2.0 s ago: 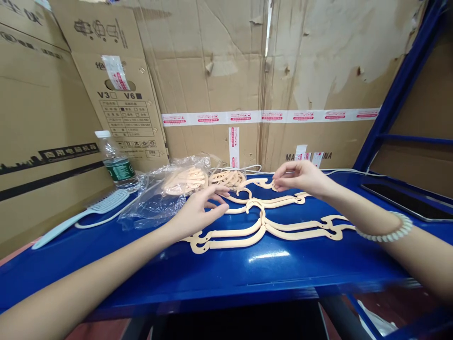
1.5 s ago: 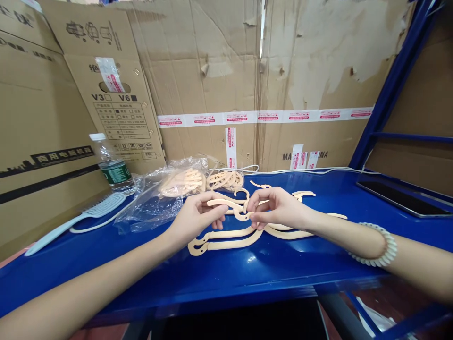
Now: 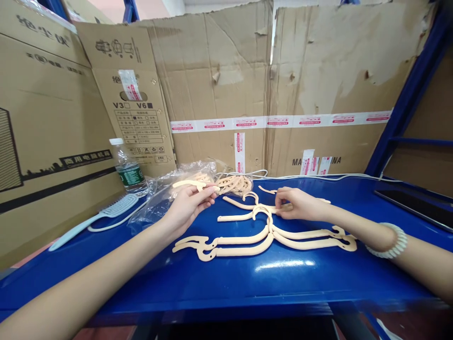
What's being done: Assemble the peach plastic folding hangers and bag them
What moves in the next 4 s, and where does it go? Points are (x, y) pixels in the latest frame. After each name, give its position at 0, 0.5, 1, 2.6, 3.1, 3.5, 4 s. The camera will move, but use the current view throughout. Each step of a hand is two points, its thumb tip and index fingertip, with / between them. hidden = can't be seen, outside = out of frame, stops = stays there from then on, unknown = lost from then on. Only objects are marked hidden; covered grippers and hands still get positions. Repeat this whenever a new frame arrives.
peach plastic folding hanger: (265, 209) (265, 206) (263, 191) (293, 213) (296, 217) (290, 222) (286, 217)
peach hanger end piece: (191, 183) (195, 183) (198, 188) (201, 209) (202, 208) (196, 207) (193, 208)
left hand: (216, 188)/(216, 188) (219, 193)/(216, 193) (222, 195)/(218, 195) (218, 227)/(214, 229) (220, 224)/(214, 226) (223, 223)/(209, 223) (223, 224)/(207, 221)
right hand: (279, 211)/(280, 211) (273, 208)/(272, 205) (278, 194)/(285, 194) (292, 221)/(284, 225) (294, 222)/(279, 226) (290, 227)/(276, 232) (288, 225)/(300, 239)

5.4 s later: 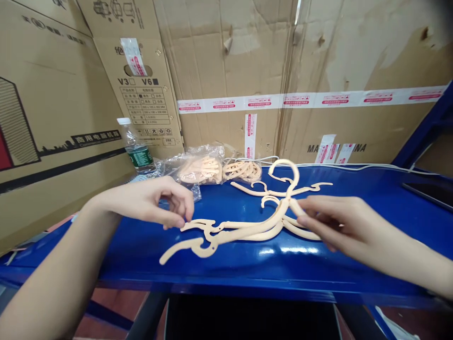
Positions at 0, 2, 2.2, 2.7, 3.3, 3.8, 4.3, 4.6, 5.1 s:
peach plastic folding hanger: (285, 202) (286, 236) (282, 228) (278, 228) (272, 224) stops
peach plastic folding hanger: (282, 224) (285, 218) (282, 215) (278, 221) (272, 218) stops
peach plastic folding hanger: hidden (283, 218) (279, 213) (276, 214) (272, 211) stops
left hand: (184, 225)/(188, 222) (229, 223)/(230, 231) (227, 221)/(228, 228) (225, 228)/(223, 230) (220, 228)/(218, 228) (220, 228)/(221, 227) (220, 202)/(216, 207) (220, 202)/(216, 206) (222, 205)/(218, 209)
right hand: (298, 217)/(317, 231) (330, 250)/(298, 222) (322, 237)/(298, 222) (313, 242)/(292, 221) (306, 212)/(302, 213) (315, 185)/(315, 194) (323, 166)/(321, 167) (296, 179)/(293, 177) (293, 184)/(289, 182)

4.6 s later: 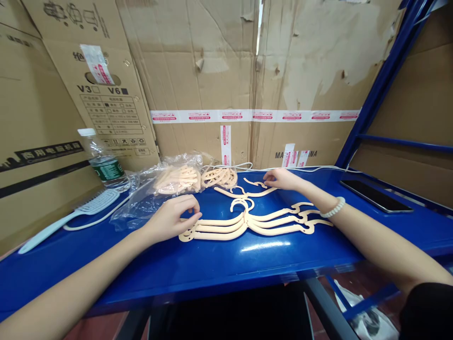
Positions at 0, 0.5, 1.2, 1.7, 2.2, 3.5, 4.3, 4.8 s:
peach plastic folding hanger: (245, 195) (245, 195) (245, 195) (245, 195) (246, 189) (261, 191) (261, 204) (250, 200)
peach hanger end piece: (255, 183) (255, 183) (253, 175) (202, 185) (166, 183) (175, 203) (176, 204) (167, 204)
left hand: (199, 211)/(195, 215) (201, 214)/(198, 218) (208, 208)/(209, 198) (228, 191)/(221, 201) (200, 188)/(196, 188) (198, 211)/(194, 214) (198, 221)/(191, 221) (198, 213)/(186, 215)
right hand: (266, 183)/(264, 181) (264, 187)/(261, 186) (267, 178)/(265, 178) (251, 184)/(249, 184) (262, 187)/(262, 189) (265, 198)/(272, 207) (264, 209)/(253, 212) (257, 209)/(261, 215)

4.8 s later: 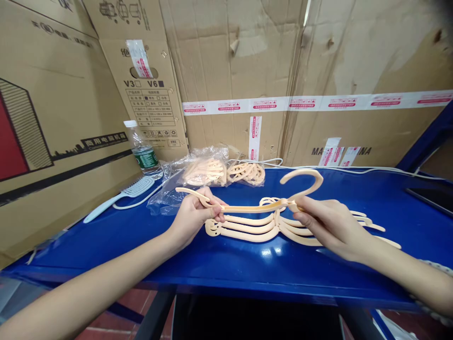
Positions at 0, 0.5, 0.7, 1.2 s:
peach plastic folding hanger: (289, 202) (299, 190) (283, 216) (279, 231)
peach hanger end piece: (197, 195) (204, 204) (200, 223) (203, 240)
left hand: (228, 209)/(216, 209) (194, 211)/(192, 209) (191, 230)/(187, 226) (211, 268)/(222, 249)
right hand: (297, 213)/(301, 221) (312, 208)/(317, 222) (302, 232)/(299, 243) (301, 249)/(283, 233)

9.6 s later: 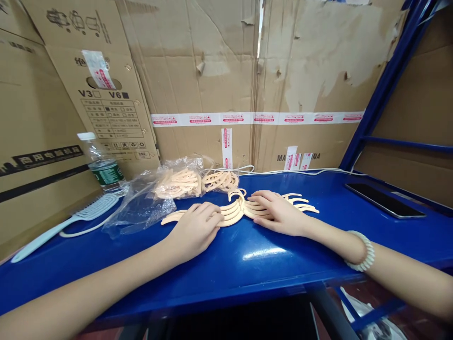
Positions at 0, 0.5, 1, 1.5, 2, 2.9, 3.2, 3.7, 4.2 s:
peach plastic folding hanger: (243, 215) (242, 214) (243, 201) (258, 180) (242, 193) (235, 186) (238, 191) (247, 219) (231, 223)
peach hanger end piece: (173, 218) (173, 218) (176, 220) (175, 204) hidden hidden hidden hidden hidden
left hand: (217, 224)/(223, 220) (226, 247)/(227, 250) (223, 245)/(223, 251) (217, 212)/(210, 202) (218, 212)/(212, 220) (214, 203)/(209, 211) (215, 204)/(209, 205) (223, 212)/(218, 215) (225, 214)/(222, 223)
right hand: (256, 219)/(248, 202) (267, 219)/(270, 222) (270, 215)/(274, 214) (275, 202)/(273, 199) (272, 206)/(264, 204) (269, 201)/(264, 190) (272, 200)/(264, 188) (264, 189)/(270, 189) (246, 223)/(239, 220)

